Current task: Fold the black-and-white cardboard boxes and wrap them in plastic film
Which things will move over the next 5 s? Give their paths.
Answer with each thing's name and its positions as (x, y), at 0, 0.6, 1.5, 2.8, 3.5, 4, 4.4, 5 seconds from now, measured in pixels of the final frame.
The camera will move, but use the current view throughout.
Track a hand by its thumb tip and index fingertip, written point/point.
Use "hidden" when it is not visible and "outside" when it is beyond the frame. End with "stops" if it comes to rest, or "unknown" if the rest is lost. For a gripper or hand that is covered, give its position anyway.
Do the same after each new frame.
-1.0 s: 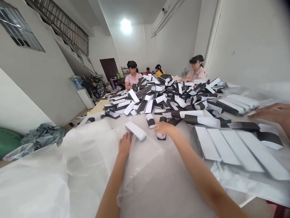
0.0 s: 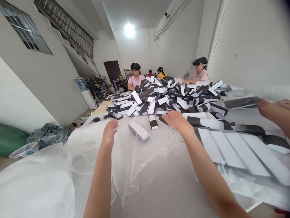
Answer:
black-and-white folded cardboard box: (165, 120) (127, 122) (131, 121) (126, 119) (127, 118) (122, 120) (117, 117) (140, 78)
black-and-white folded cardboard box: hidden hidden (173, 103) (149, 107) (133, 115) (127, 116) (125, 114) (152, 74)
left hand: (113, 121)/(117, 119) (132, 119)/(136, 121) (127, 119)/(138, 121) (127, 118)/(130, 115) (133, 117)/(138, 116) (122, 119)/(131, 116) (118, 117)/(128, 114) (162, 151)/(159, 137)
right hand: (165, 115)/(167, 121) (138, 131)/(139, 129) (166, 105)/(173, 98) (157, 107)/(156, 103) (134, 119)/(136, 112) (131, 123)/(132, 114) (127, 128)/(129, 112) (153, 103)/(153, 83)

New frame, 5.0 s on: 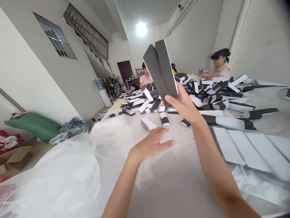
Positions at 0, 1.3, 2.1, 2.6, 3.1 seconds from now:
black-and-white folded cardboard box: (155, 74) hidden (155, 153) (143, 136) (143, 132)
black-and-white folded cardboard box: (167, 70) hidden (156, 147) (144, 132) (145, 129)
clear plastic bag: (154, 156) (152, 158) (150, 157) (150, 151) (152, 150)
left hand: (173, 142)/(170, 131) (143, 153)/(146, 158) (153, 160)/(154, 165) (158, 164)/(160, 170) (150, 162)/(153, 148)

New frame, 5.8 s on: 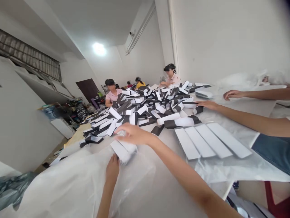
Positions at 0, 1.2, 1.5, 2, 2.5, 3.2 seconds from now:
black-and-white folded cardboard box: (121, 131) (120, 146) (109, 144) (94, 148) (110, 146) (103, 147)
black-and-white folded cardboard box: (157, 130) (157, 130) (157, 130) (156, 133) (132, 132) (129, 125)
right hand: (125, 137)/(127, 135) (116, 148)/(116, 143) (108, 154)/(105, 147) (148, 142)/(151, 140) (129, 124)/(134, 127) (140, 115)/(133, 123)

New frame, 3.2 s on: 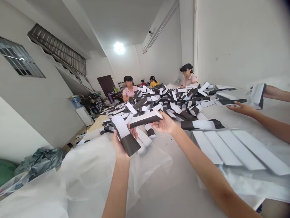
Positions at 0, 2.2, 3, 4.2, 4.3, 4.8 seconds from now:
black-and-white folded cardboard box: (125, 134) (149, 121) (143, 124) (122, 134) (119, 125) (157, 103)
black-and-white folded cardboard box: (145, 119) (137, 134) (135, 141) (113, 143) (107, 136) (158, 112)
left hand: (117, 130)/(127, 125) (131, 131)/(130, 127) (131, 126)/(139, 125) (103, 133)/(118, 124) (95, 129)/(111, 119) (128, 168)/(128, 138)
right hand: (159, 111)/(152, 118) (148, 121)/(143, 127) (140, 122)/(141, 125) (131, 150)/(126, 130) (132, 145)/(126, 123) (177, 105)/(171, 98)

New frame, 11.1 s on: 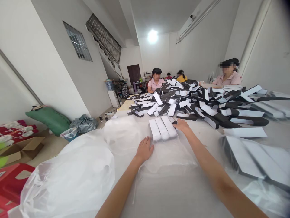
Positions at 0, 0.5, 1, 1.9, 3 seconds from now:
black-and-white folded cardboard box: (174, 122) (181, 116) (174, 112) (185, 114) (168, 118)
right hand: (175, 124)/(177, 122) (181, 117)/(185, 119) (177, 116)/(180, 116) (185, 121)/(192, 117) (179, 126)/(167, 123)

